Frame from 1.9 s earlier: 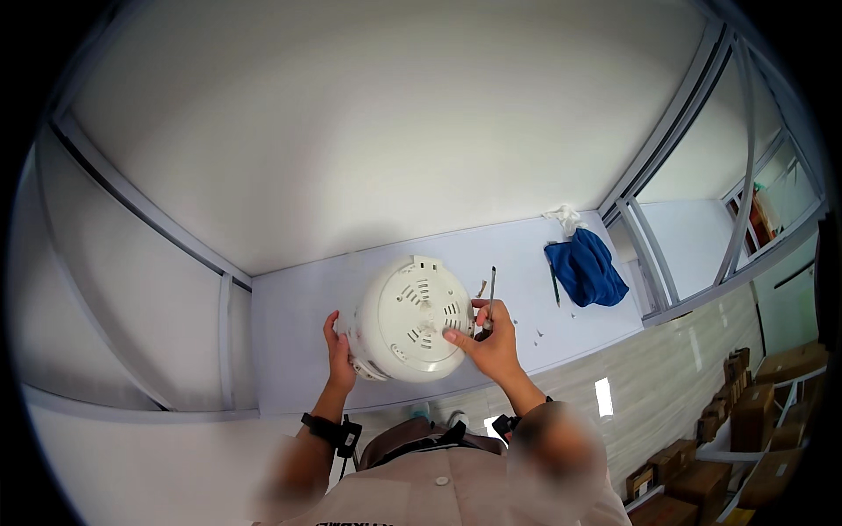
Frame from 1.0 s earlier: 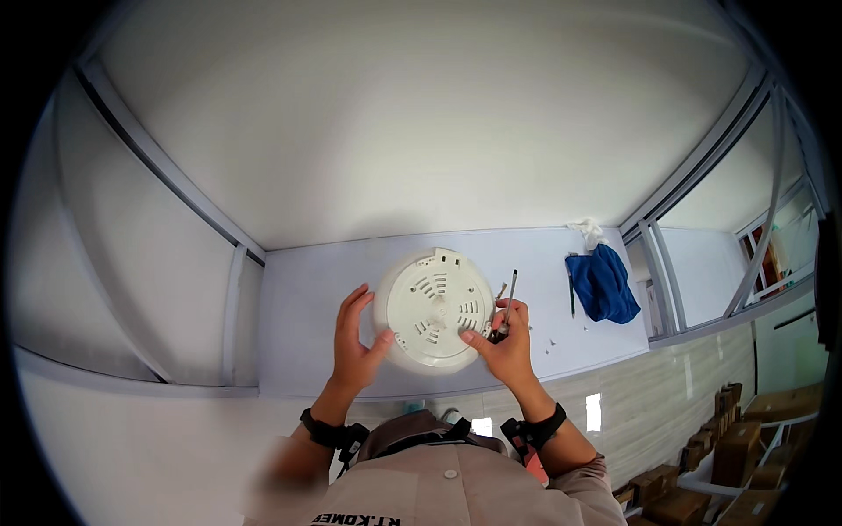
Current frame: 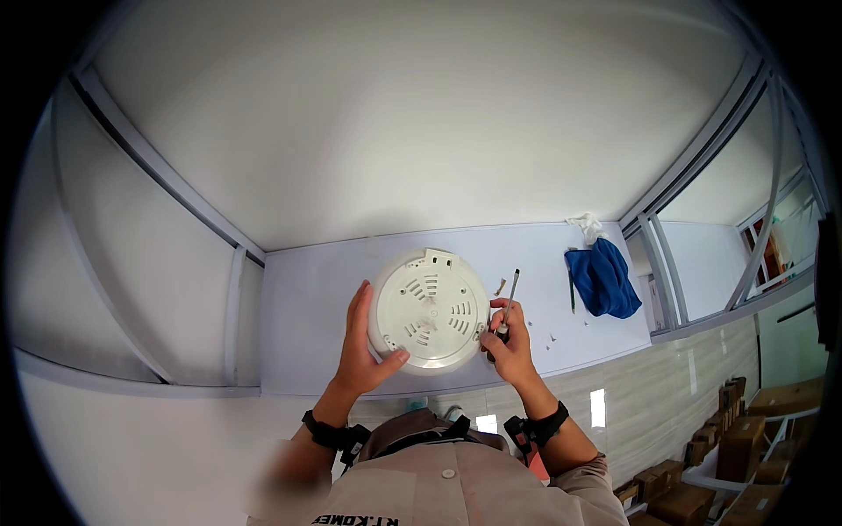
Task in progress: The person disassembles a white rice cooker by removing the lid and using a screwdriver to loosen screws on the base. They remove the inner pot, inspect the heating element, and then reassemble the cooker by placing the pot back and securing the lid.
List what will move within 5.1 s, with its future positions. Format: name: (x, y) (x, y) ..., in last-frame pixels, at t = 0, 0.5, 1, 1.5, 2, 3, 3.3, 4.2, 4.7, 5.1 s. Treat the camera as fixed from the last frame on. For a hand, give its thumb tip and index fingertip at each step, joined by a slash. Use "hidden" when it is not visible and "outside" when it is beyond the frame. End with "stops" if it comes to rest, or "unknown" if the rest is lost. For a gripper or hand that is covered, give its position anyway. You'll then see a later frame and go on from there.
flathead screwdriver with silver shaft: (508, 309) (497, 313) (491, 315) (486, 317) (483, 308) (485, 332) (487, 336) (498, 326) (508, 319) (499, 324)
left hand: (402, 351)/(368, 286) (352, 305)/(370, 302) (357, 301)/(380, 298) (375, 317)/(361, 279) (381, 327)/(351, 277) (393, 358)/(349, 286) (406, 370)/(360, 298) (441, 319)/(464, 316) (451, 326)/(465, 320) (447, 315)/(466, 307)
right hand: (482, 334)/(492, 328) (490, 299)/(480, 316) (492, 293)/(474, 313) (472, 318)/(480, 323) (462, 329)/(474, 310) (468, 350)/(469, 299) (472, 347)/(474, 300) (487, 335)/(489, 327) (493, 329)/(496, 320) (488, 327)/(496, 309)

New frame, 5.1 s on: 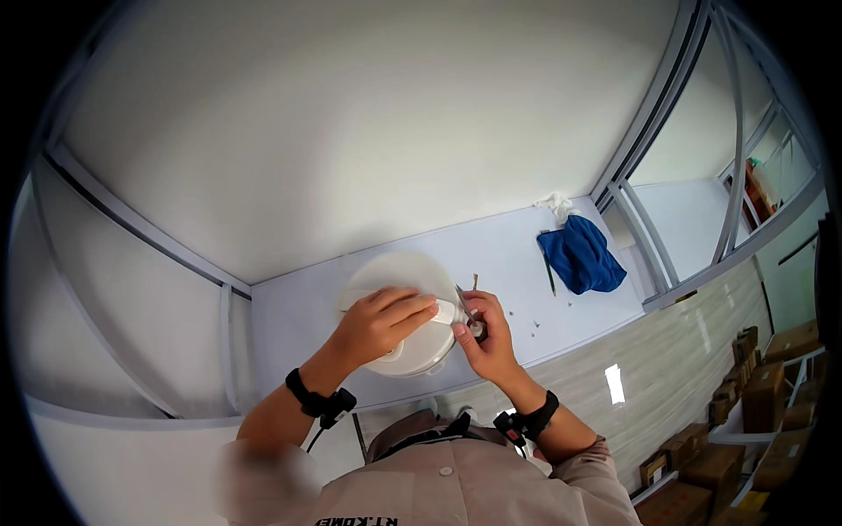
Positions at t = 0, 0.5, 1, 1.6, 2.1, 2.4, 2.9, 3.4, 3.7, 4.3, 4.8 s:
white rice cooker with hinged lid: (400, 313) (402, 317) (399, 318) (407, 317) (405, 321) (406, 321) (404, 321) (399, 322) (398, 319) (390, 309) (382, 313)
flathead screwdriver with silver shaft: (471, 318) (465, 323) (471, 322) (477, 315) (479, 314) (481, 310) (478, 310) (470, 310) (467, 313) (459, 316) (455, 339)
left hand: (416, 318)/(432, 307) (314, 283)/(297, 261) (274, 292)/(261, 271) (412, 330)/(412, 311) (418, 355)/(405, 297) (422, 355)/(412, 300) (425, 347)/(407, 300) (416, 354)/(404, 304) (406, 353)/(402, 301) (395, 339)/(392, 306) (385, 349)/(396, 297)
right hand: (460, 323)/(466, 304) (455, 324)/(450, 317) (457, 321)/(451, 318) (466, 317)/(454, 316) (470, 316)/(454, 319) (472, 314)/(456, 319) (468, 314)/(454, 321) (464, 315)/(450, 323) (461, 319)/(446, 324) (454, 324)/(438, 315) (449, 348)/(434, 337)

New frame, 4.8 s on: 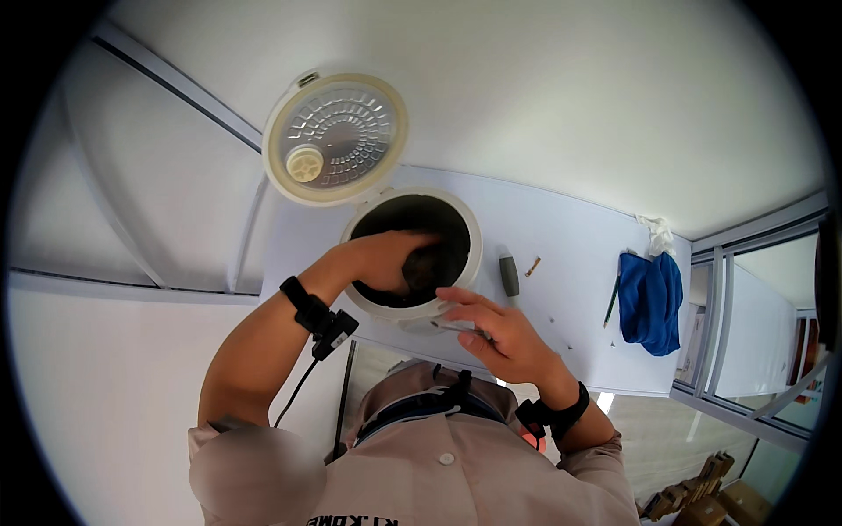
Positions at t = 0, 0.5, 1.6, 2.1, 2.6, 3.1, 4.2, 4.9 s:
white rice cooker with hinged lid: (412, 255) (407, 269) (393, 274) (394, 277) (392, 276) (389, 272) (409, 278) (413, 278)
flathead screwdriver with silver shaft: (475, 331) (464, 342) (434, 357) (442, 359) (434, 363) (432, 358) (459, 356) (464, 353)
left hand: (400, 291)/(439, 238) (397, 300)/(440, 260) (382, 308)/(421, 254) (384, 310)/(424, 257) (380, 307)/(422, 256) (381, 307)/(422, 255) (403, 309)/(442, 268) (425, 298)/(445, 270)
right hand: (464, 336)/(453, 317) (452, 347)/(447, 338) (440, 355)/(431, 349) (445, 356)/(444, 354) (438, 359)/(439, 358) (434, 355)/(434, 351) (462, 356)/(454, 353) (464, 351)/(457, 344)

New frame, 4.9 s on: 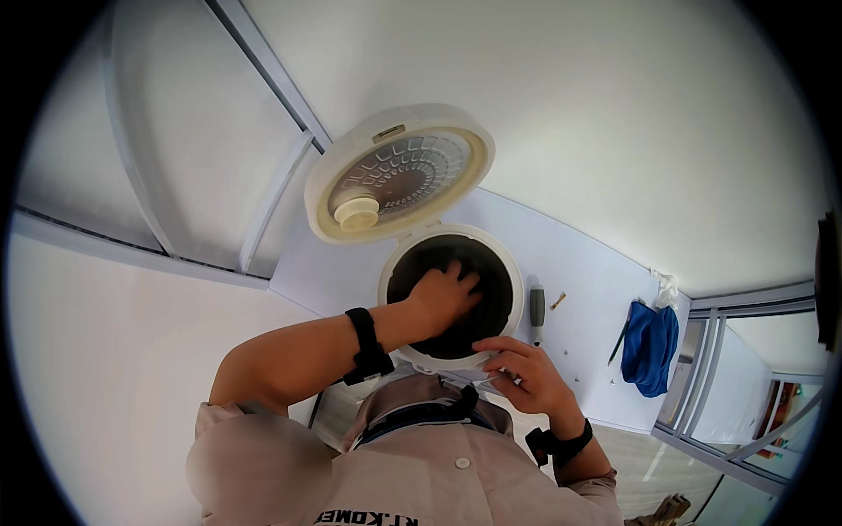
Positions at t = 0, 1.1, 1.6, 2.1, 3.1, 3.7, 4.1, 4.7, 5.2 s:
flathead screwdriver with silver shaft: (496, 377) (520, 300) (517, 300) (518, 288) (539, 289) (561, 297) (571, 301) (569, 303) (571, 312)
left hand: (453, 315)/(476, 291) (395, 290)/(390, 260) (398, 288)/(392, 259) (402, 274)/(388, 269) (400, 272)/(384, 255) (368, 249)/(346, 209) (412, 334)/(421, 335) (418, 368)/(429, 341) (419, 359)/(427, 339)
right hand: (496, 375)/(492, 368) (513, 302)/(525, 272) (515, 303)/(528, 274) (517, 290)/(527, 278) (522, 280)/(533, 274) (558, 312)/(568, 297) (567, 316)/(577, 304) (563, 322)/(577, 307) (559, 329)/(580, 314)

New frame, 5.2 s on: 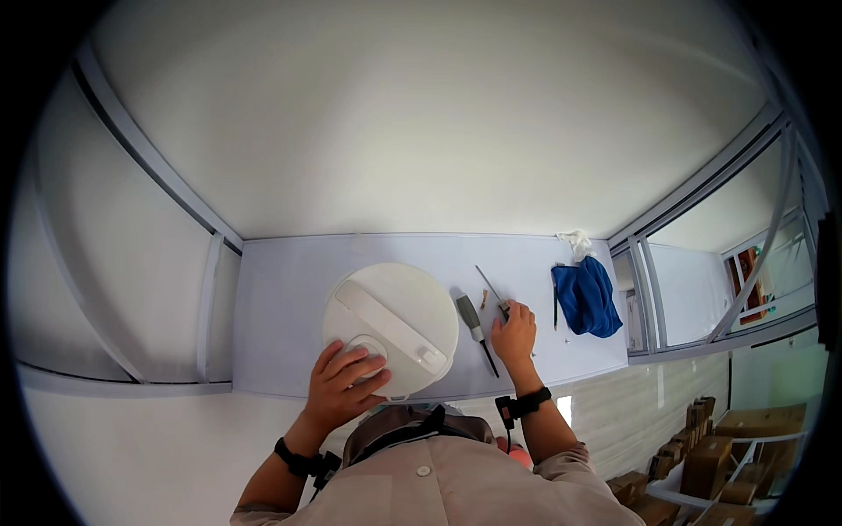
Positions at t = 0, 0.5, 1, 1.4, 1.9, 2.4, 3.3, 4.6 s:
white rice cooker with hinged lid: (391, 330) (380, 313) (342, 306) (316, 311) stops
gray-handled screwdriver with black shaft: (475, 329) (472, 321) (471, 315) (466, 314) (457, 319) (407, 367) (430, 525) outside
left hand: (387, 397)/(385, 376) (371, 378)/(372, 358) (316, 367)/(324, 349) (284, 368)/(289, 347) (313, 384)/(323, 364) (368, 417)/(361, 405) outside outside
right hand: (498, 321)/(510, 301) (438, 326)/(441, 290) (464, 317)/(473, 295) (463, 318)/(469, 295) (447, 317)/(450, 292) (439, 340)/(431, 313) (448, 509)/(427, 508) outside

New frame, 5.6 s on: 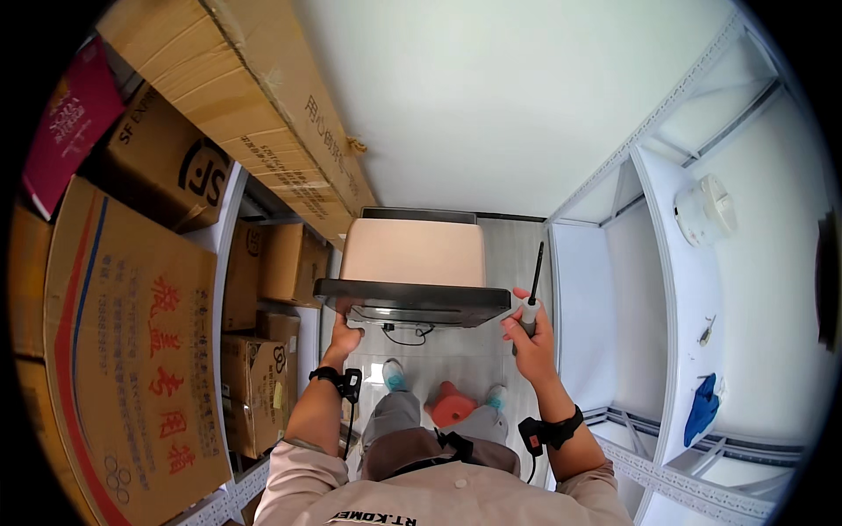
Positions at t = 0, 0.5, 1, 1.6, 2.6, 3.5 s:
gray-handled screwdriver with black shaft: (530, 306) (539, 309) (557, 311) (544, 360) (544, 362) (539, 354)
left hand: (363, 333)/(351, 302) (384, 347)/(372, 323) (417, 357)/(402, 347) (536, 338)/(532, 328) stops
right hand: (508, 321)/(510, 309) (518, 322)/(521, 310) (538, 326)/(540, 319) (542, 391)/(544, 359) (545, 390)/(550, 365) (544, 377)/(543, 355)

